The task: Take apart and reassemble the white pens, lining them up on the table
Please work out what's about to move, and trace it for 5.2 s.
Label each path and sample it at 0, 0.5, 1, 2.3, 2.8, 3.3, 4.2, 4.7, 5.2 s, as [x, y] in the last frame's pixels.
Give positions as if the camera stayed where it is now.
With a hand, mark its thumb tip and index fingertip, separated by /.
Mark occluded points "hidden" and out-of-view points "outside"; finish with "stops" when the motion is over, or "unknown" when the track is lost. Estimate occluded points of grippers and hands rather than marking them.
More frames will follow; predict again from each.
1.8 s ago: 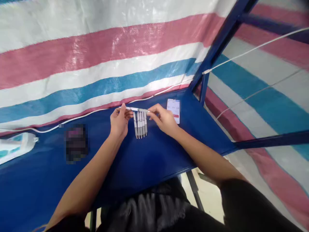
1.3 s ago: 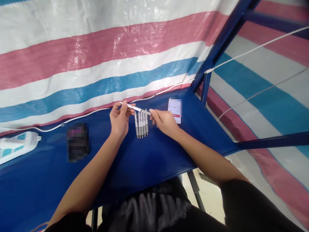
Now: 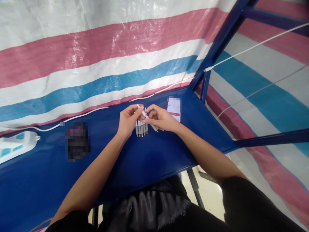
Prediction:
white pen with grey grip: [148, 119] [152, 117] [154, 114] [153, 115] [153, 117] stops
white pen with grey grip: [146, 126] [146, 126] [146, 126] [146, 126] [149, 122] [147, 118] [132, 117] [136, 115] [138, 116]
left hand: [144, 107]/[143, 107] [141, 110]/[142, 109] [140, 108]/[140, 106] [146, 111]/[145, 109] [146, 108]/[144, 106] [140, 102]/[137, 100] [132, 99]/[132, 100] [134, 99]/[133, 100] [135, 99]/[134, 101]
right hand: [143, 121]/[145, 113] [149, 118]/[148, 101] [152, 116]/[151, 97] [151, 118]/[150, 98] [151, 118]/[150, 98] [150, 118]/[148, 99] [150, 120]/[148, 105] [151, 118]/[149, 102] [152, 117]/[150, 103]

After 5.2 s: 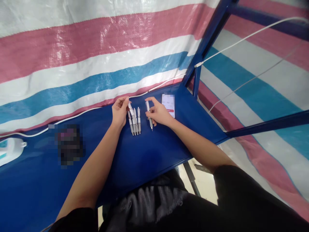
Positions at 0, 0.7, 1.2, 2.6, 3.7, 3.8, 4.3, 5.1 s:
white pen with grey grip: [149, 115] [150, 113] [151, 114] [154, 119] [160, 118] stops
white pen with grey grip: [132, 113] [131, 112] [131, 111] [134, 111] [136, 103] [138, 104] [138, 103] [137, 102]
right hand: [147, 114]/[144, 100] [147, 113]/[146, 96] [148, 114]/[146, 98] [146, 115]/[148, 110] [144, 105]/[147, 112] [141, 110]/[146, 107] [144, 105]/[149, 106] [148, 100]/[150, 97]

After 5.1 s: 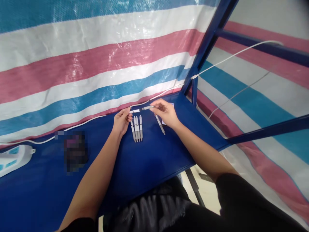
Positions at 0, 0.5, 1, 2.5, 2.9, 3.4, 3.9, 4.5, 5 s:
white pen with grey grip: [140, 110] [139, 109] [141, 111] [137, 117] [138, 116] [147, 123] [153, 122] stops
left hand: [131, 107]/[130, 109] [130, 106]/[129, 111] [134, 109]/[132, 111] [135, 112]/[130, 112] [136, 110]/[132, 110] [148, 112]/[142, 110] [140, 113]/[141, 112] [144, 120]/[140, 115] [143, 119]/[140, 115]
right hand: [150, 109]/[151, 106] [154, 102]/[156, 100] [148, 108]/[152, 111] [140, 120]/[143, 121] [142, 119]/[144, 125] [143, 122]/[143, 113] [148, 118]/[146, 109] [151, 114]/[149, 106] [151, 116]/[148, 108]

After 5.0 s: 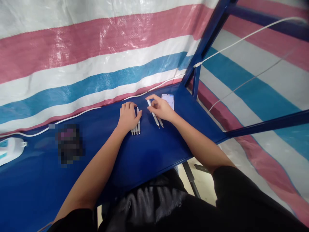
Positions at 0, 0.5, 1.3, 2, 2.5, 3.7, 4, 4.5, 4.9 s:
white pen with grey grip: [139, 122] [139, 122] [139, 122] [140, 121] [134, 114] [134, 105] stops
left hand: [141, 111]/[137, 107] [140, 111]/[137, 106] [141, 111]/[136, 109] [141, 113]/[138, 114] [131, 104]/[132, 109] [132, 95]/[135, 100] [130, 97]/[130, 101] stops
right hand: [149, 108]/[146, 100] [147, 110]/[144, 103] [147, 110]/[143, 100] [147, 109]/[145, 102] [147, 112]/[144, 104] [140, 109]/[146, 114] [141, 105]/[146, 110] [143, 103]/[148, 105] [143, 104]/[150, 103]

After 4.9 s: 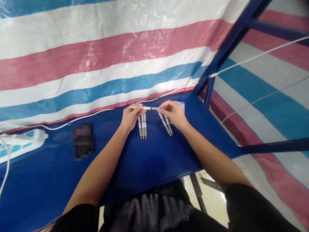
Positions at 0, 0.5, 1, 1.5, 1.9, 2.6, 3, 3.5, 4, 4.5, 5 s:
white pen with grey grip: [148, 108] [155, 108] [152, 107] [152, 109] [153, 111] [151, 112] [150, 110] [147, 112] [158, 119] [160, 123] [162, 119]
left hand: [142, 103]/[141, 107] [150, 111]/[149, 114] [148, 110]/[148, 113] [148, 109]/[147, 112] [149, 111]/[148, 110] [148, 110]/[145, 109] [146, 108]/[144, 107] [145, 105]/[142, 101] [157, 110]/[154, 101] [146, 111]/[146, 111] [149, 114]/[146, 113]
right hand: [155, 110]/[161, 109] [168, 99]/[173, 94] [170, 98]/[176, 93] [160, 105]/[164, 104] [160, 104]/[161, 105] [154, 115]/[159, 113] [153, 114]/[161, 119] [148, 118]/[162, 126] [153, 120]/[153, 104] [158, 122]/[152, 108] [158, 118]/[155, 105]

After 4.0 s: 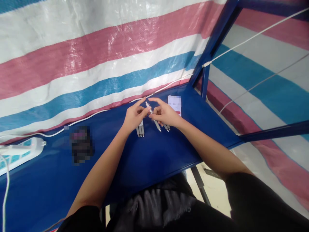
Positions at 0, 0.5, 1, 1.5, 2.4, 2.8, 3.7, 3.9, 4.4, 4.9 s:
white pen with grey grip: [153, 116] [156, 119] [157, 115] [156, 115] [157, 115] [158, 112] [156, 116] [157, 117] stops
white pen with grey grip: [142, 126] [142, 126] [144, 123] [143, 124] [143, 123] [142, 126] [135, 117] [137, 115] stops
left hand: [151, 107]/[148, 98] [142, 109]/[142, 109] [144, 112]/[142, 111] [144, 111]/[143, 111] [145, 113]/[142, 109] [145, 115]/[141, 114] [127, 98]/[127, 103] [128, 98]/[130, 102] [129, 99]/[131, 101] [132, 102]/[133, 100]
right hand: [149, 117]/[147, 100] [153, 119]/[146, 105] [154, 114]/[149, 101] [153, 114]/[149, 102] [152, 114]/[148, 103] [152, 110]/[150, 99] [152, 114]/[148, 104] stops

